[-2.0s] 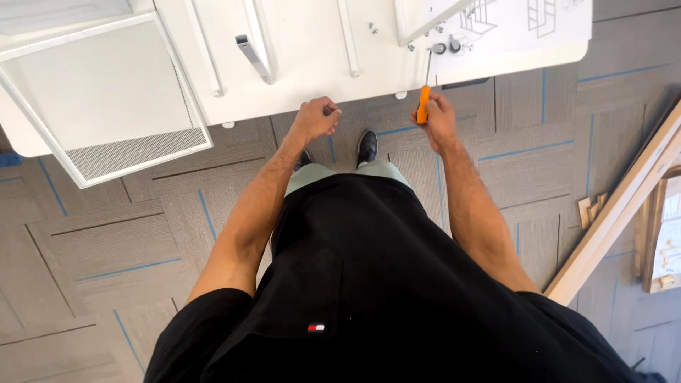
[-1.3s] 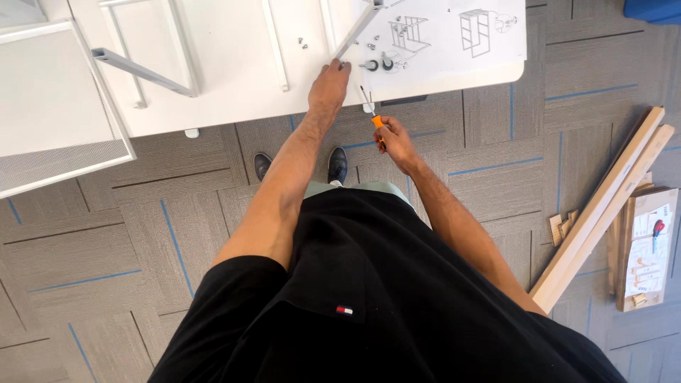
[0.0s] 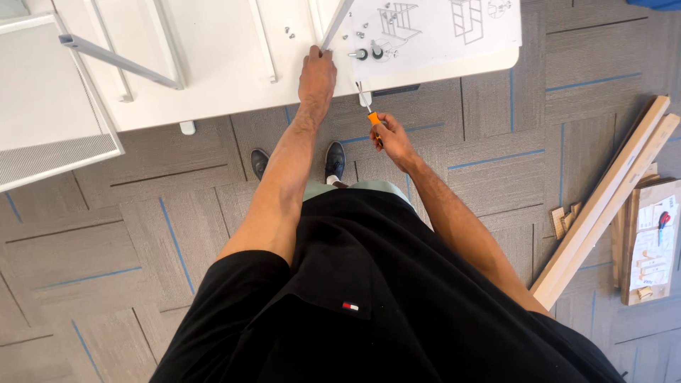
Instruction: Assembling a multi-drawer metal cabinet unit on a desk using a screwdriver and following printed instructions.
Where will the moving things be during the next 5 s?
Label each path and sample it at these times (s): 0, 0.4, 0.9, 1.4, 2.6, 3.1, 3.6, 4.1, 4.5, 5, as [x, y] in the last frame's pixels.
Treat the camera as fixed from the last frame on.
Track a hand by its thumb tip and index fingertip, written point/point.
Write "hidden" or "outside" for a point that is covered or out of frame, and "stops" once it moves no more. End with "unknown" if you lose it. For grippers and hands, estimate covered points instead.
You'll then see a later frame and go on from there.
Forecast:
orange-handled screwdriver: [371, 116] [353, 119] [350, 114] [349, 109] [347, 97] [346, 90] stops
white metal cabinet frame: [259, 23] [259, 23] [259, 23] [259, 23] [264, 6] [264, 4] [264, 2] stops
small silver screw: hidden [312, 84] [331, 81] [330, 78] [336, 63] [336, 54] [334, 52] [332, 49] [330, 48] hidden
left hand: [328, 65]/[326, 62] [310, 88]/[311, 77] [324, 77]/[328, 75] [326, 72]/[330, 72] [340, 21]/[341, 10] [340, 25]/[341, 13] stops
right hand: [375, 127]/[370, 122] [355, 129]/[348, 122] [352, 125]/[346, 115] [353, 121]/[348, 109] [349, 106]/[343, 98] [348, 98]/[343, 91] [345, 95]/[343, 89] stops

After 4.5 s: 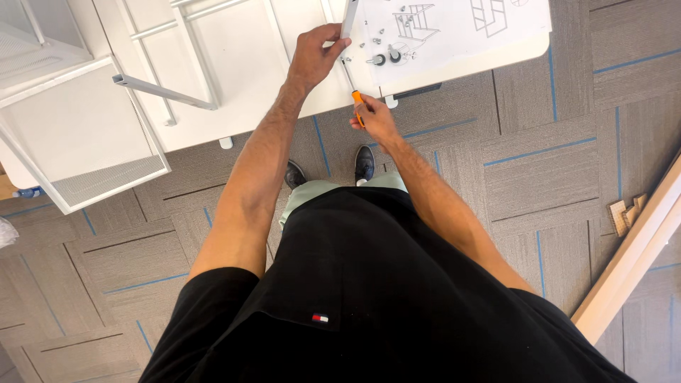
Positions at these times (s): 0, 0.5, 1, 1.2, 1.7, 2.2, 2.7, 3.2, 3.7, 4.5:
orange-handled screwdriver: [356, 95] [360, 97] [392, 64] [395, 71] [392, 98] [371, 100] [370, 101] [367, 104] [369, 105] [364, 98]
small silver screw: [348, 60] [348, 60] [348, 60] [348, 60] [346, 69] [344, 77] [344, 80] [348, 75] [349, 71] [349, 65]
left hand: [348, 39]/[349, 29] [347, 40]/[349, 30] [344, 55]/[342, 28] [342, 77]/[339, 85] [344, 78]/[344, 74] [335, 77]/[337, 73] [336, 76]/[339, 76] [344, 71]/[348, 72] [336, 58]/[326, 40] [344, 47]/[348, 37]
right hand: [356, 103]/[357, 95] [360, 103]/[361, 96] [394, 73]/[397, 67] [399, 77]/[402, 74] [396, 101]/[399, 100] [376, 104]/[375, 101] [373, 105]/[372, 101] [367, 114]/[369, 103] [368, 115]/[370, 104] [363, 108]/[365, 101]

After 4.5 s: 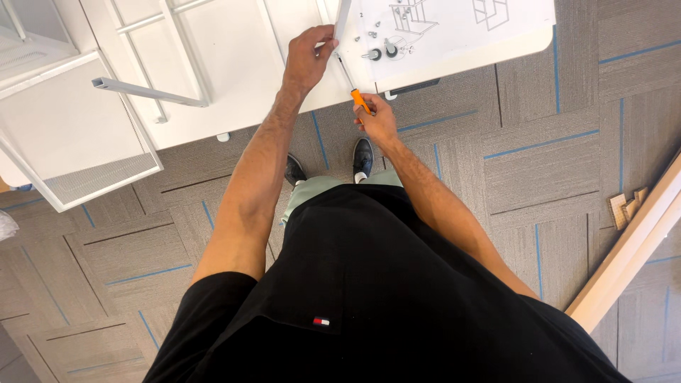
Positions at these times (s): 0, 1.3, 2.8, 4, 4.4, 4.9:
right hand: [354, 105]/[357, 97] [351, 101]/[358, 100] [363, 108]/[363, 110] stops

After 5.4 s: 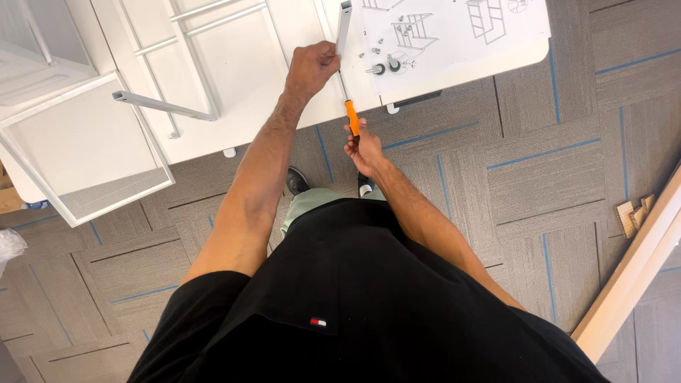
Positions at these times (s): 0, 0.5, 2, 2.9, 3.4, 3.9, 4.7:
right hand: [364, 120]/[343, 129] [368, 118]/[353, 127] [359, 117]/[357, 118] [354, 119]/[350, 121] [343, 124]/[351, 126] [351, 117]/[338, 130] [356, 113]/[338, 121]

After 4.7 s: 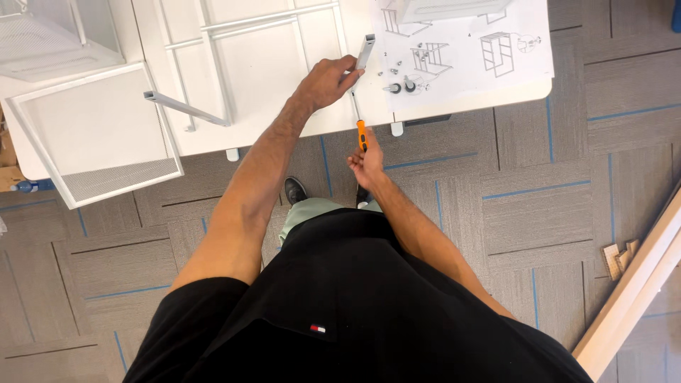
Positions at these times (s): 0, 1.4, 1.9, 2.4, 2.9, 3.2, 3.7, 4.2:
right hand: [371, 130]/[353, 135] [351, 127]/[363, 131] [365, 126]/[361, 129] [356, 121]/[356, 131] [359, 123]/[356, 131] [362, 124]/[352, 132] [350, 124]/[358, 129] [356, 122]/[358, 126]

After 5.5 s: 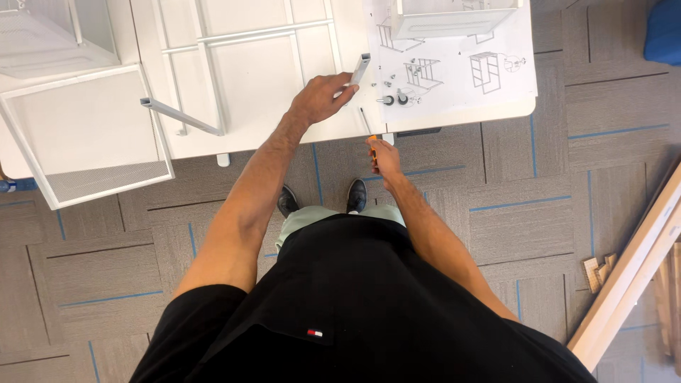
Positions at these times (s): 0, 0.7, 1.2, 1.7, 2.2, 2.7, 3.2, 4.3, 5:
orange-handled screwdriver: [371, 138] [404, 141] [404, 140] [409, 135] [400, 135] [374, 138] [297, 146] [218, 181] [214, 173]
white metal cabinet frame: [295, 48] [291, 55] [291, 55] [291, 55] [291, 55] [291, 55] [291, 55] [296, 92] [295, 93]
small silver screw: [373, 85] [373, 85] [390, 86] [407, 87] [404, 102] [373, 107] [202, 144] [93, 188] [93, 176]
left hand: [353, 88]/[351, 87] [367, 117]/[370, 111] [364, 101]/[366, 94] [376, 101]/[377, 97] [372, 103]/[374, 102] [356, 107]/[358, 104] [283, 129]/[283, 118] [178, 127]/[183, 116] [177, 125]/[181, 114]
right hand: [369, 140]/[365, 143] [404, 144]/[398, 146] [403, 143]/[398, 145] [409, 138]/[403, 137] [397, 136]/[396, 133] [374, 140]/[368, 137] [295, 149]/[291, 146] [214, 184]/[217, 181] [210, 176]/[215, 173]

